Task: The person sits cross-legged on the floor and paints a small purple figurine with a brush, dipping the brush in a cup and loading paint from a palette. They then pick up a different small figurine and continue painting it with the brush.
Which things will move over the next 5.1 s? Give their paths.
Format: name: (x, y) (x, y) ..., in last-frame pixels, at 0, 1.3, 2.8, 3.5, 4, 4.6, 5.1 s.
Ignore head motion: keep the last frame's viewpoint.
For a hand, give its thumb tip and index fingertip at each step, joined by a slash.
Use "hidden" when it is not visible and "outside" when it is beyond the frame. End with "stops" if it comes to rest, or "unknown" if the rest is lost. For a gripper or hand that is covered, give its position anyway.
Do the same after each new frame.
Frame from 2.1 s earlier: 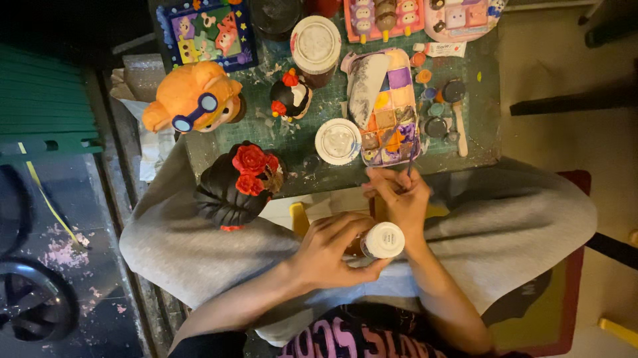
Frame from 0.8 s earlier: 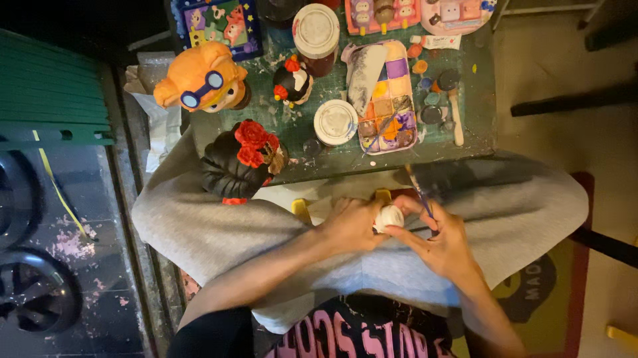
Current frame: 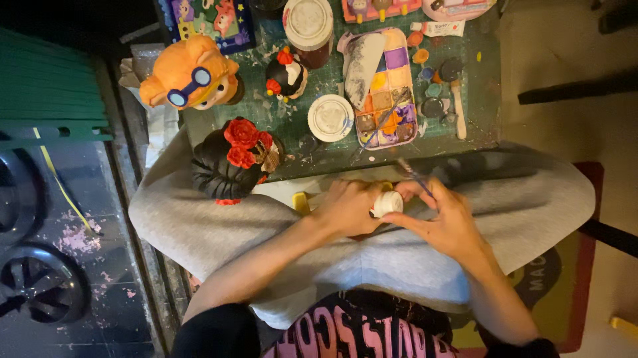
small white paint bottle: (382, 207) (400, 202) (391, 206) (390, 208) (389, 210) (387, 213) (384, 200)
white bottle cap: (392, 203) (484, 96) (475, 83) stops
dark blue paintbrush: (421, 182) hidden (459, 256) (426, 240) (426, 237) (429, 240) (473, 233)
left hand: (391, 220)/(385, 190) (407, 231)/(410, 190) (391, 218)/(402, 185) (390, 220)/(402, 187) (388, 223)/(401, 190) (386, 222)/(400, 193) (385, 212)/(393, 180)
right hand: (391, 220)/(407, 195) (495, 97)/(517, 99) (537, 302)/(511, 279) (426, 248)/(434, 242) (432, 239)/(434, 237) (437, 239)/(439, 239) (527, 240)/(509, 238)

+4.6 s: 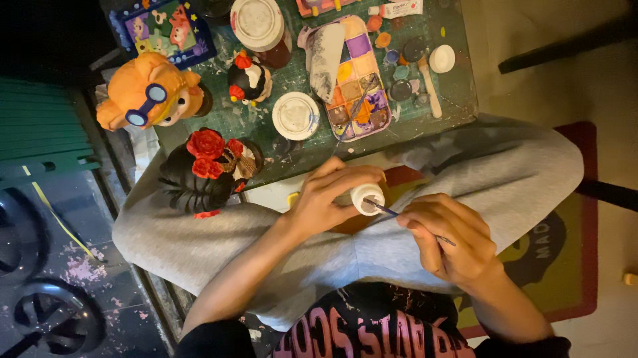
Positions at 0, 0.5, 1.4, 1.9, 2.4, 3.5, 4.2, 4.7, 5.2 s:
small white paint bottle: (367, 198) (364, 186) (373, 186) (375, 186) (375, 188) (374, 189) stops
dark blue paintbrush: (405, 219) (453, 206) (428, 119) (428, 109) (416, 95) (409, 91) (404, 93) (396, 101) (394, 95)
left hand: (368, 207)/(376, 177) (367, 198)/(369, 164) (378, 202)/(374, 168) (377, 203)/(375, 168) (374, 204)/(372, 169) stops
right hand: (413, 217)/(414, 216) (504, 205)/(489, 205) (444, 119)/(434, 118) (449, 107)/(439, 107) (427, 89)/(425, 93) (416, 80)/(415, 82) (409, 89)/(413, 90) (409, 100)/(409, 98) (404, 95)/(405, 91)

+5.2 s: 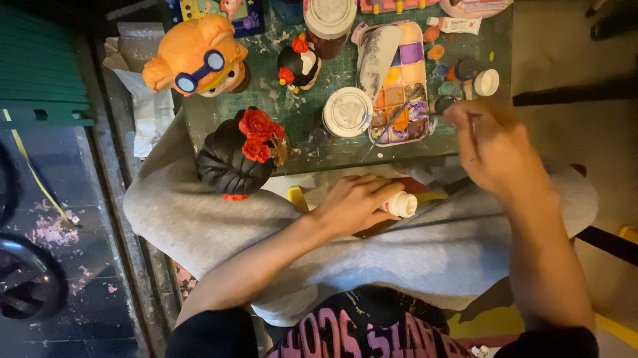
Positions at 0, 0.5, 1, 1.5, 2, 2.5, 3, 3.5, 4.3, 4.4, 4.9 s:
dark blue paintbrush: (448, 114) (447, 115) (438, 115) (438, 110) (447, 116) (444, 120) (429, 149) (431, 153) (447, 134) (445, 134) (454, 118)
right hand: (459, 116)/(458, 112) (454, 114)/(456, 111) (449, 117)/(452, 114) (446, 119)/(447, 111) (457, 127)/(455, 116) (456, 130)/(452, 117) (433, 173)/(426, 152) (440, 178)/(431, 154) (459, 146)/(453, 137) (457, 141)/(452, 134) (468, 117)/(461, 115)

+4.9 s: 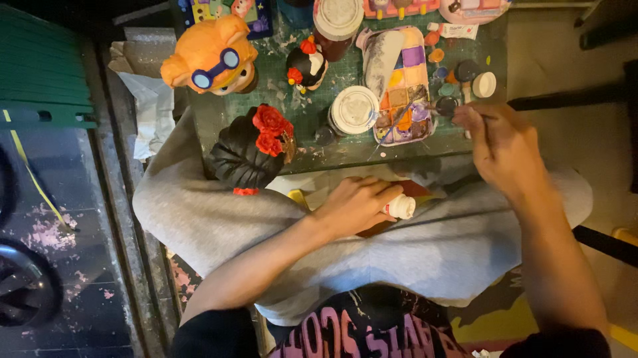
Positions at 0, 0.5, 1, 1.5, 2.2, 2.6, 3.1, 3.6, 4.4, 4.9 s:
dark blue paintbrush: (457, 116) (455, 112) (450, 117) (434, 111) (439, 111) (433, 114) (443, 108) (442, 146) (444, 150) (450, 143)
right hand: (469, 114)/(463, 113) (467, 113)/(463, 112) (458, 122)/(454, 117) (439, 116)/(440, 107) (444, 115)/(443, 108) (441, 116)/(439, 110) (451, 115)/(447, 107) (450, 163)/(444, 147) (457, 176)/(449, 155) (464, 161)/(456, 145)

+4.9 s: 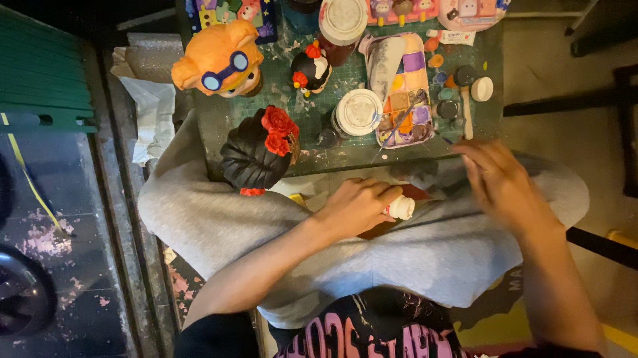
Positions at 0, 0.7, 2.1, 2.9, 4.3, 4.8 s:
dark blue paintbrush: (452, 144) (441, 120) (459, 123) (455, 147) (442, 125) (448, 122)
right hand: (466, 162)/(458, 146) (450, 120)/(447, 116) (466, 125)/(462, 123) (468, 162)/(461, 150) (446, 128)/(454, 121) (453, 127)/(456, 119)

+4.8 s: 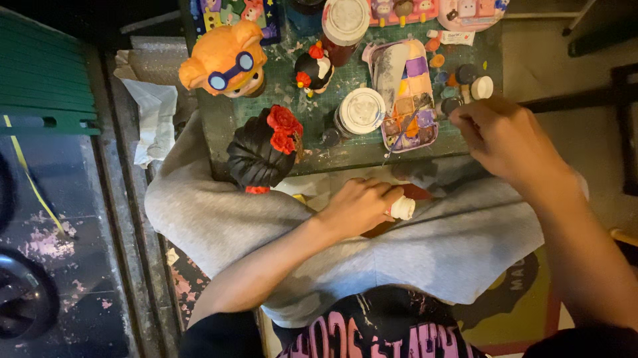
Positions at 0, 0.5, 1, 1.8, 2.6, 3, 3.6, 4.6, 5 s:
right hand: (455, 123)/(458, 115) (462, 139)/(463, 128) (462, 129)/(463, 123) (462, 120)/(463, 118) (453, 137)/(448, 124) (452, 136)/(448, 126) (458, 133)/(456, 124) (457, 126)/(458, 121) (461, 125)/(459, 121)

